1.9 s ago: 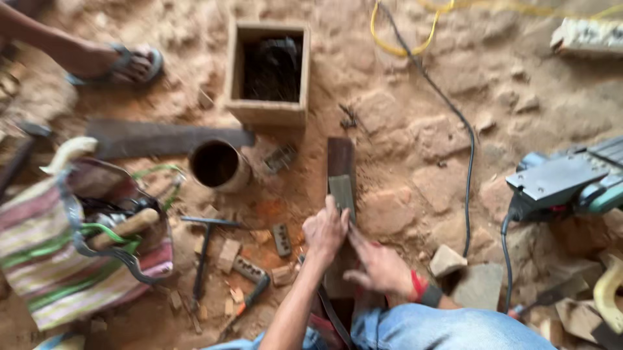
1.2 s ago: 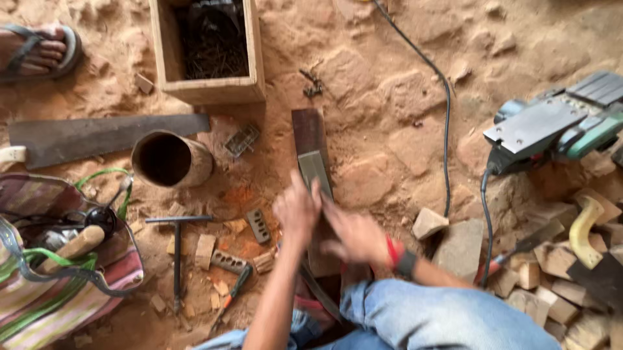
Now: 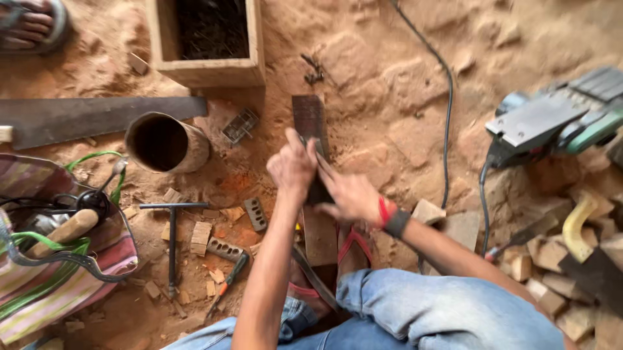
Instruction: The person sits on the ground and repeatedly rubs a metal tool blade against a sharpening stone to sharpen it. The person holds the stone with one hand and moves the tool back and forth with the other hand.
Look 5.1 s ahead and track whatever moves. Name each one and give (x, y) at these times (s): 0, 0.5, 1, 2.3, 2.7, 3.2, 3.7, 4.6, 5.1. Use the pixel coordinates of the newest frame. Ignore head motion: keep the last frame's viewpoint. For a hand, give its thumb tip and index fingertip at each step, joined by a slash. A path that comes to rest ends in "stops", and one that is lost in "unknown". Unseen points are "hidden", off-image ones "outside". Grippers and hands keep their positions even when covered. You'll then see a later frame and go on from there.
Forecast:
flat metal planer blade: (311, 150) (315, 170) (319, 189) (310, 131) (319, 173) (325, 187) (331, 189) (311, 123) (313, 131)
left hand: (313, 139)/(293, 139) (314, 157)/(291, 148) (319, 180)/(301, 174) (312, 125)/(294, 120) (319, 162)/(300, 149) (326, 176)/(309, 170) (330, 174)/(313, 166) (313, 111)/(295, 102) (314, 119)/(296, 112)
right hand: (320, 210)/(324, 162) (322, 229)/(325, 177) (326, 245)/(327, 194) (319, 187)/(321, 133) (326, 230)/(323, 175) (324, 245)/(324, 191) (329, 244)/(330, 187) (313, 178)/(316, 122) (316, 185)/(318, 132)

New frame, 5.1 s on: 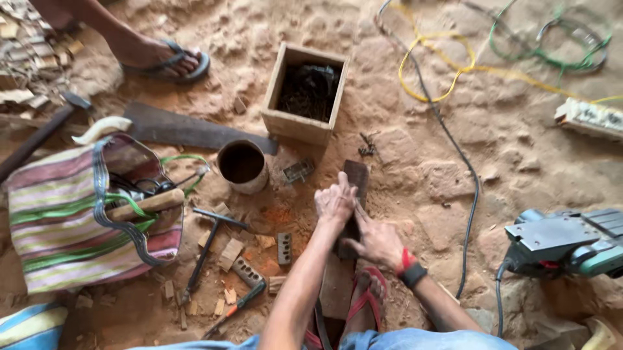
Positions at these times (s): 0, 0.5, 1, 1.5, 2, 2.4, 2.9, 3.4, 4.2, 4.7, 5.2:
flat metal planer blade: (353, 196) (353, 210) (350, 228) (349, 252) (349, 252) (351, 206) (345, 194) (347, 194) (340, 242) (342, 220) (348, 202)
left hand: (356, 187)/(342, 178) (356, 201)/(343, 188) (352, 220)/(338, 201) (352, 239)/(339, 226) (353, 241)/(340, 231) (353, 198)/(338, 187) (347, 191)/(332, 182) (346, 189)/(332, 183) (339, 239)/(321, 221) (341, 212)/(325, 197) (348, 197)/(334, 184)
right hand: (344, 243)/(358, 198) (340, 262)/(357, 211) (333, 280)/(354, 232) (334, 303)/(352, 251) (337, 306)/(351, 253) (343, 257)/(355, 211) (339, 246)/(352, 202) (340, 245)/(353, 200) (341, 294)/(349, 238) (340, 269)/(349, 225) (341, 253)/(355, 212)

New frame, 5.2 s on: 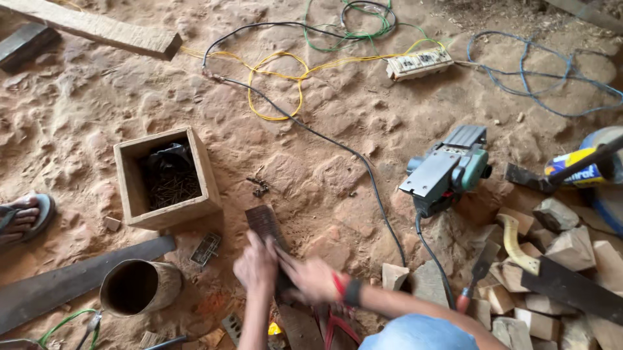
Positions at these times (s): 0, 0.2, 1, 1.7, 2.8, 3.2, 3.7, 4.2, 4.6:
flat metal planer blade: (272, 247) (297, 294) (268, 237) (271, 249) (271, 243) (275, 248) (288, 266) (295, 283) (293, 279)
left hand: (272, 240)/(252, 236) (293, 279)/(275, 276) (268, 228)/(251, 231) (269, 241)/(246, 237) (273, 235)/(254, 233) (274, 240)/(256, 237) (286, 256)/(272, 256) (295, 275)/(280, 275) (292, 271)/(276, 269)
right hand: (288, 300)/(280, 253) (303, 346)/(296, 294) (275, 287)/(273, 237) (289, 307)/(280, 257) (289, 296)/(282, 246) (295, 303)/(290, 257) (305, 323)/(297, 273) (310, 343)/(303, 289) (308, 335)/(293, 280)

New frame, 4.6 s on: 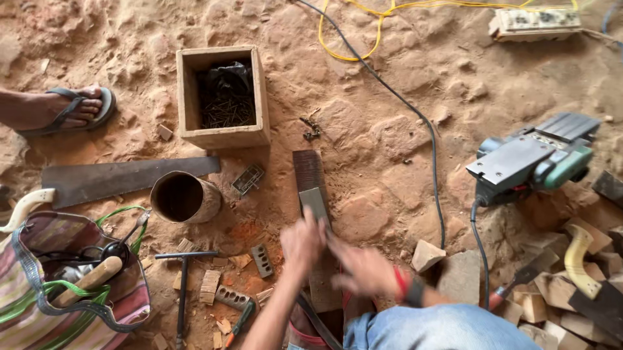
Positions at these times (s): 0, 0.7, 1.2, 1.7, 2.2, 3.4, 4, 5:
flat metal planer blade: (323, 228) (327, 232) (331, 234) (326, 215) (321, 193) (320, 214) (324, 225) (316, 180)
left hand: (323, 221)/(308, 214) (329, 224)/(312, 213) (331, 222)/(318, 222) (326, 207)/(314, 200) (319, 181)/(307, 174) (322, 205)/(306, 194) (326, 216)/(312, 211) (315, 170)/(301, 162)
right hand: (329, 283)/(326, 230) (335, 291)/(331, 236) (339, 289)/(334, 238) (330, 272)/(330, 223) (330, 245)/(331, 198) (324, 269)/(326, 220) (330, 286)/(326, 235) (321, 233)/(322, 190)

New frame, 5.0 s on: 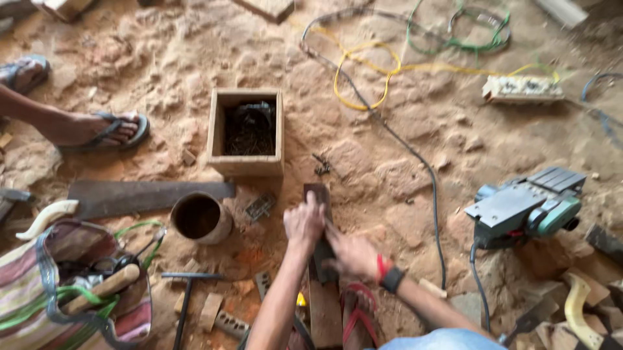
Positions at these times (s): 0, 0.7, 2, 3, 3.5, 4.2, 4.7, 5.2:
flat metal planer blade: (323, 214) (328, 254) (332, 268) (326, 244) (319, 226) (326, 262) (323, 243) (322, 220)
left hand: (323, 205)/(310, 196) (329, 245)/(318, 236) (333, 257)/(320, 249) (328, 236)/(314, 221) (320, 216)/(304, 206) (328, 254)/(314, 249) (324, 232)/(308, 222) (324, 212)/(309, 204)
right hand: (325, 266)/(328, 224) (334, 312)/(333, 262) (332, 326)/(333, 272) (333, 299)/(335, 254) (325, 279)/(329, 231) (330, 322)/(330, 271) (327, 298)/(329, 251) (326, 275)/(329, 229)

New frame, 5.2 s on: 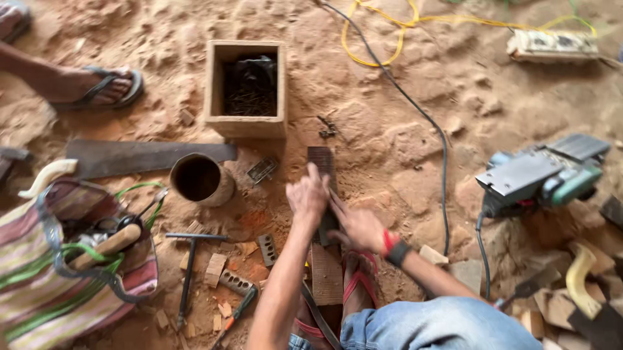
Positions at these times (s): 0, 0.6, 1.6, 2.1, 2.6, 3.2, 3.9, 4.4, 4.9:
flat metal planer blade: (326, 185) (329, 192) (326, 184) (329, 201) (332, 218) (329, 207) (323, 179) (325, 188) (330, 213)
left hand: (328, 177)/(313, 168) (328, 181)/(315, 169) (326, 175)/(315, 172) (331, 190)/(317, 183) (335, 208)/(318, 196) (331, 194)/(315, 181) (326, 169)/(311, 163) (327, 180)/(309, 171) (331, 201)/(313, 189)
right hand: (328, 239)/(333, 193) (327, 244)/(331, 198) (326, 239)/(332, 192) (333, 254)/(337, 211) (334, 272)/(336, 224) (335, 260)/(336, 218) (329, 231)/(333, 187) (331, 243)/(335, 197) (331, 267)/(334, 215)

